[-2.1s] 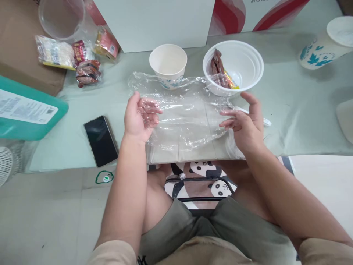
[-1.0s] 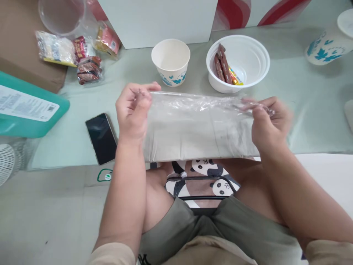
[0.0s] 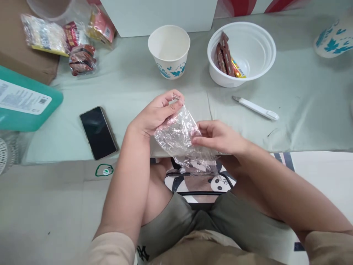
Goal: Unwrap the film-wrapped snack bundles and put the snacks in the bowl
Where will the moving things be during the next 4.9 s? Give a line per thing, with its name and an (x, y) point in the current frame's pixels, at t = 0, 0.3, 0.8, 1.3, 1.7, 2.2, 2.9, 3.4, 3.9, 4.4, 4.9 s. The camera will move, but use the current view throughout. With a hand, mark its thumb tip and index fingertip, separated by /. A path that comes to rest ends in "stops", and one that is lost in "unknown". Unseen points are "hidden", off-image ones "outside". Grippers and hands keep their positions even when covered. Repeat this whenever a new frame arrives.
clear plastic film sheet: (185, 138) (206, 108) (208, 112) (209, 108) (208, 114) (204, 125) (204, 118) (202, 120) (203, 123) (202, 122) (204, 111)
left hand: (190, 100)/(182, 104) (183, 81)/(195, 102) (201, 108)/(193, 108) (196, 109)/(190, 108) (187, 113)/(192, 113) (189, 98)/(190, 107) (186, 108)/(183, 91) (182, 98)/(181, 97) (190, 97)/(186, 103) (190, 99)/(184, 100) (197, 111)/(193, 106)
right hand: (189, 147)/(191, 140) (211, 106)/(214, 110) (218, 104)/(222, 105) (220, 106)/(216, 111) (235, 102)/(215, 121) (213, 125)/(210, 130) (213, 114)/(220, 102) (212, 117)/(218, 102) (210, 119)/(215, 105) (210, 118)/(215, 106) (211, 116)/(215, 112)

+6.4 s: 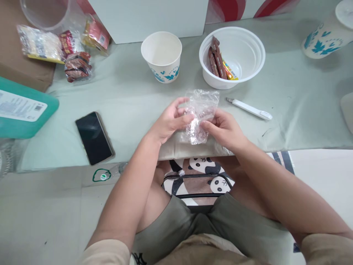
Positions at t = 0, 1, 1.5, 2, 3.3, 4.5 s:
clear plastic film sheet: (199, 116) (190, 116) (156, 39) hidden hidden hidden
brown-orange snack packet bundle: (78, 67) (78, 67) (78, 67) (78, 67) (175, 126) (198, 105)
clear plastic film wrapper: (78, 67) (78, 67) (78, 67) (78, 67) (175, 127) (200, 105)
white utility knife: (250, 109) (250, 109) (250, 109) (250, 109) (250, 109) (227, 119)
left hand: (197, 118)/(192, 101) (183, 119)/(181, 109) (162, 107)/(159, 97) (158, 105)/(154, 98) (105, 97)/(107, 97) (203, 112)/(194, 97)
right hand: (196, 125)/(196, 119) (191, 121)/(196, 121) (161, 35)/(166, 35) (161, 57)/(158, 50) (173, 135)/(169, 118) (225, 115)/(223, 119)

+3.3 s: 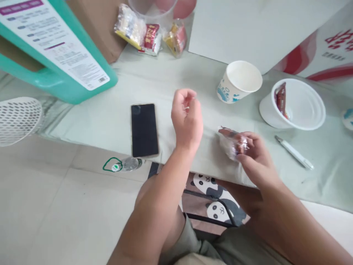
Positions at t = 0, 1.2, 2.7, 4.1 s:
brown-orange snack packet bundle: (233, 143) (258, 131) (251, 124) (256, 147)
clear plastic film wrapper: (232, 144) (260, 132) (253, 125) (265, 152)
white utility knife: (295, 152) (297, 155) (264, 155) (296, 145)
left hand: (199, 97)/(198, 97) (271, 141)/(261, 123) (269, 130)/(249, 114) (259, 161)/(266, 130)
right hand: (233, 152)/(235, 135) (297, 152)/(286, 154) (261, 159)/(257, 168) (296, 153)/(296, 157)

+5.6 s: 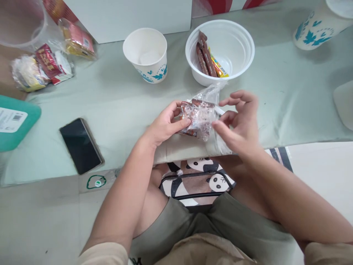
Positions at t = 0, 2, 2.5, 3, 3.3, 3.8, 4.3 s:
brown-orange snack packet bundle: (197, 119) (179, 103) (195, 114) (202, 117) (201, 114) (212, 107) (205, 109)
clear plastic film wrapper: (202, 113) (183, 107) (196, 121) (199, 123) (195, 123) (191, 112) (190, 110)
left hand: (195, 121)/(190, 108) (171, 95)/(184, 97) (186, 102)/(187, 102) (193, 121)/(188, 106) (185, 108)/(177, 112) (160, 92)/(155, 95) (176, 101)/(170, 114)
right hand: (213, 120)/(227, 102) (212, 137)/(213, 142) (206, 125)/(203, 113) (199, 121)/(202, 114) (202, 116)/(204, 112) (221, 116)/(217, 110) (214, 117)/(210, 109)

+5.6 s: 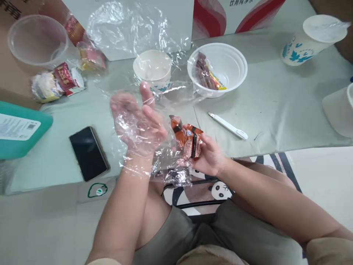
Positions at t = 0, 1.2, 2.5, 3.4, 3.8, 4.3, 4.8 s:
brown-orange snack packet bundle: (186, 140) (182, 124) (221, 71) stops
clear plastic film wrapper: (146, 96) (156, 104) (156, 125) (187, 127) (190, 130) (181, 134) (182, 116)
left hand: (106, 97)/(124, 84) (134, 100)/(143, 107) (139, 114)/(147, 128) (159, 103)/(159, 115) (155, 100)/(161, 113) (124, 90)/(132, 106) (153, 108)/(142, 95)
right hand: (200, 129)/(180, 134) (178, 126)/(176, 122) (203, 126)/(206, 100) (232, 99)/(223, 117) (234, 96)/(226, 114) (230, 96)/(222, 112) (231, 99)/(227, 99)

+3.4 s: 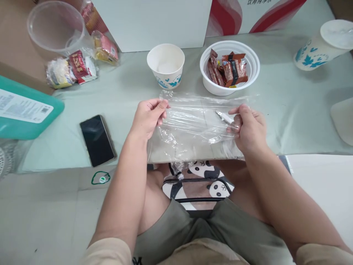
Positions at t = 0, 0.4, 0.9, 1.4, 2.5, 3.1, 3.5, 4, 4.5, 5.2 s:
clear plastic film wrapper: (196, 121) (198, 125) (189, 128) (191, 111) (196, 108) (190, 119) (190, 118) (185, 131) (200, 131) (209, 119)
left hand: (170, 97)/(168, 108) (167, 92)/(171, 106) (138, 80)/(144, 97) (164, 100)/(154, 87) (156, 104)/(155, 100) (147, 93)/(142, 100) (149, 87)/(140, 99) (161, 94)/(153, 105) (178, 92)/(183, 106) (194, 122)/(191, 113)
right hand: (243, 97)/(231, 115) (245, 95)/(234, 112) (241, 94)/(231, 110) (241, 98)/(237, 98) (234, 111)/(234, 104) (237, 109)/(236, 118) (232, 107)/(237, 112) (237, 107)/(239, 104) (197, 136)/(201, 137) (215, 115)/(218, 110)

